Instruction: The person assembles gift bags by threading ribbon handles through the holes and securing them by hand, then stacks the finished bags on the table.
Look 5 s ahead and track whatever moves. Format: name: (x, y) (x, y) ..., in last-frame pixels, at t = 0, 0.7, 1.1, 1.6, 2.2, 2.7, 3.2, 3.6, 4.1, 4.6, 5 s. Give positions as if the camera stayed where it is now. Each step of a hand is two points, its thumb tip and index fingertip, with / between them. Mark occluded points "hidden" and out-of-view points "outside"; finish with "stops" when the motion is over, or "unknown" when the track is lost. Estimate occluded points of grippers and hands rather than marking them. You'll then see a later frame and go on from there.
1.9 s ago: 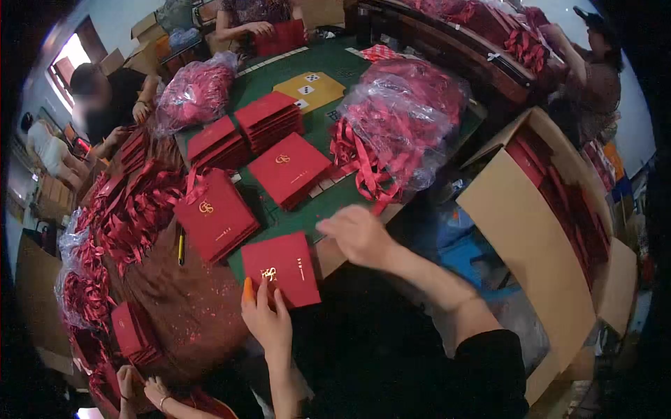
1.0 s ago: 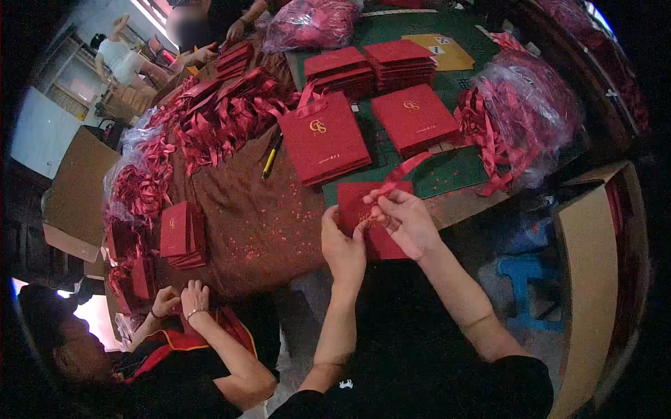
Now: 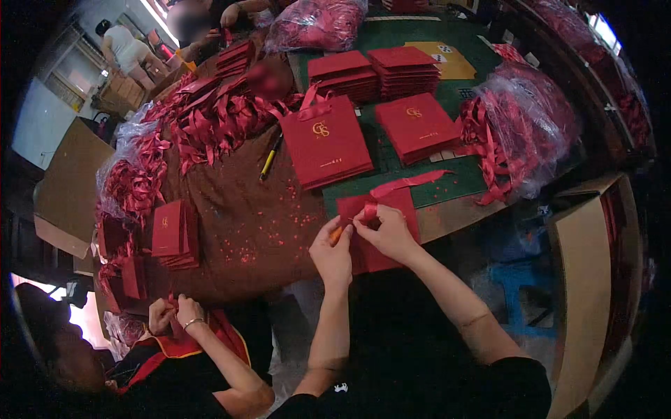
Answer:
red gift bag with gold logo: (379, 231) (388, 232) (399, 223) (396, 224) (393, 224) (390, 226) (393, 220) stops
red satin ribbon: (392, 188) (389, 187) (383, 179) (382, 185) (365, 208) (371, 206) (396, 212) (371, 217) (370, 222) stops
left hand: (348, 226)/(341, 215) (354, 230)/(344, 220) (360, 225)/(356, 212) (354, 220)/(357, 213) (316, 238)/(317, 234) (378, 243)/(363, 216) (380, 243)/(366, 218) (357, 253)/(348, 234) (365, 257)/(361, 244) (366, 258)/(365, 249) (368, 258)/(368, 249)
right hand: (357, 222)/(359, 218) (356, 221)/(359, 225) (366, 211)/(368, 208) (366, 213)/(365, 209) (365, 205)/(363, 203) (390, 184)/(386, 188) (448, 191)/(436, 193) (393, 243)/(391, 235) (389, 250)/(392, 246) (384, 256)/(391, 250) (385, 254)/(392, 248)

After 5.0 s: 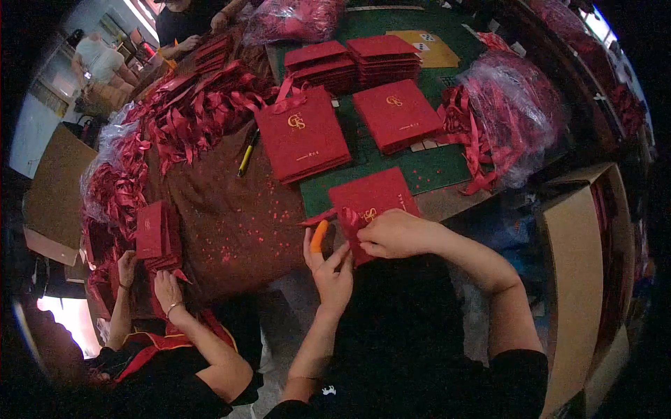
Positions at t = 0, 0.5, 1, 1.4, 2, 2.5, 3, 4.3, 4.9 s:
red gift bag with gold logo: (374, 215) (375, 214) (378, 214) (378, 214) (376, 213) (378, 212) (379, 211) (356, 222) (361, 221)
red satin ribbon: (349, 217) (350, 218) (350, 218) (351, 217) (351, 219) (372, 216) (368, 219) (300, 243) hidden
red satin ribbon: hidden hidden hidden hidden hidden hidden hidden (479, 159) (405, 201)
left hand: (349, 253)/(349, 243) (351, 252)/(352, 242) (355, 253)/(356, 245) (354, 252)/(353, 245) (353, 249)/(354, 243) (364, 251)/(362, 249) (347, 265)/(343, 259) (275, 252)/(267, 240) (317, 225)/(310, 213)
right hand: (366, 248)/(373, 242) (366, 246)/(372, 242) (370, 245)/(376, 241) (367, 244)/(371, 240) (368, 247)/(371, 240) (396, 196)/(394, 178) (396, 196)/(395, 199) (463, 193)/(464, 184) (340, 220)/(344, 216)

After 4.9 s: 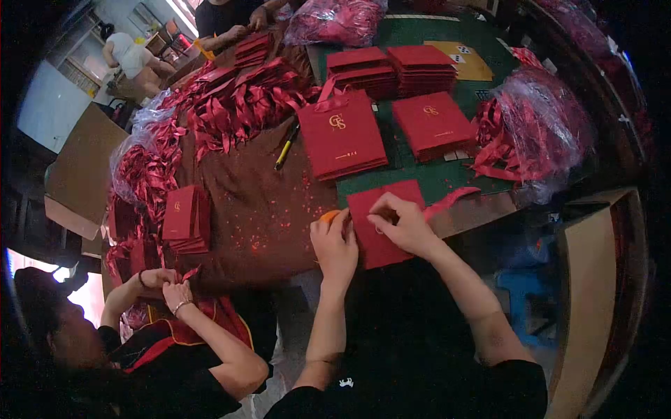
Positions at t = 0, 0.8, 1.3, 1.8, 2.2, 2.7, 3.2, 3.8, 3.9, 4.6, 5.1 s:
red satin ribbon: (436, 206) (437, 203) (434, 207) (436, 205) (436, 206) (441, 202) (433, 205) (437, 203) (438, 203) (416, 208) (378, 218)
left hand: (349, 223)/(344, 211) (350, 221)/(347, 213) (351, 224)/(351, 213) (352, 225)/(351, 214) (354, 225)/(353, 214) (347, 226)/(354, 214) (337, 225)/(335, 219) (355, 229)/(348, 216) (357, 228)/(350, 217) (341, 225)/(339, 221) (316, 236)/(313, 230)

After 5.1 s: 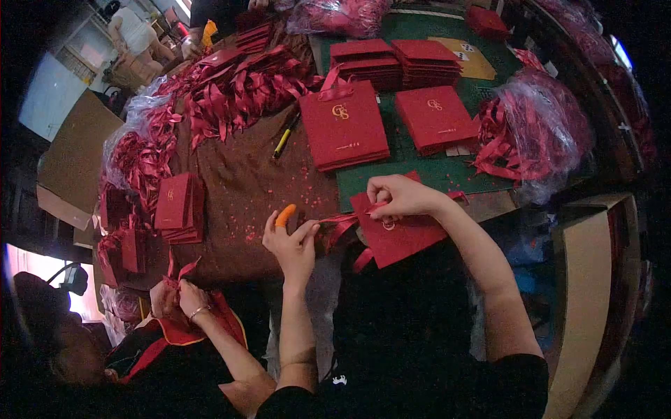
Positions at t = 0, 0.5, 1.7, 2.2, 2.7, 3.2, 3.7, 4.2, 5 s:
red satin ribbon: (380, 211) (381, 213) (384, 213) (384, 209) (386, 210) (385, 210) (376, 223) (374, 224) (347, 246)
left hand: (315, 228)/(312, 221) (377, 236)/(360, 207) (367, 255)/(363, 242) (372, 256)/(370, 244) (374, 255)/(374, 245) (374, 254)/(376, 246) (344, 262)/(343, 258) (342, 257)/(342, 252) (320, 271)/(319, 266)
right hand: (373, 217)/(378, 204) (379, 222)/(380, 204) (391, 246)/(391, 238) (388, 249)/(389, 239) (385, 245)/(389, 241) (384, 250)/(388, 238) (387, 219)/(399, 231) (391, 213)/(398, 226) (398, 271)/(389, 241)

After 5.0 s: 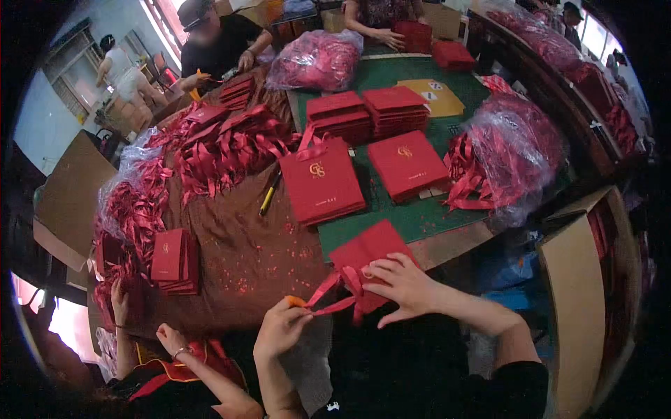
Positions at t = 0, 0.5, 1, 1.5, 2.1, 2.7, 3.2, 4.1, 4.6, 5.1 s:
red gift bag with gold logo: (376, 266) (319, 153) (317, 172) (321, 174) stops
red gift bag with gold logo: (408, 161) (408, 161) (408, 161) (413, 171) (377, 262) (368, 266) stops
red satin ribbon: (331, 293) (321, 95) (309, 143) stops
left hand: (309, 317)/(308, 312) (228, 209)/(246, 187) (299, 191)/(284, 179) (297, 192)/(280, 182) (347, 264)/(346, 254) (347, 258)/(327, 244) (346, 256)/(325, 244) (348, 257)/(329, 249) stops
right hand: (381, 311)/(370, 286) (349, 131)/(348, 130) (338, 157)/(349, 143) (409, 210)/(408, 181) (413, 269)/(404, 249) (492, 166)/(494, 158) (533, 110)/(532, 108) (472, 169)/(472, 156) (511, 111)/(512, 106) (440, 181)/(437, 150)

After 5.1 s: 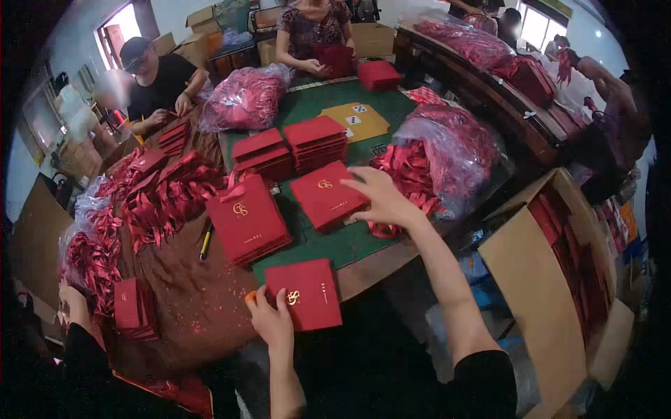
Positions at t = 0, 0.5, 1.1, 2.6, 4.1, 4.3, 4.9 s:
red satin ribbon: hidden hidden (404, 197) (331, 273) (318, 257) (319, 257) (293, 270)
left hand: (280, 291)/(265, 288) (277, 294)/(262, 291) (283, 298)/(263, 293) (270, 304)/(263, 295) (273, 296)/(269, 286) (270, 297)/(269, 288) (259, 312)/(241, 294)
right hand: (359, 206)/(351, 176) (333, 221)/(316, 196) (406, 193)/(414, 192) (278, 296)/(279, 293) (278, 285)/(281, 283) (278, 279)/(281, 277) (314, 240)/(299, 245)

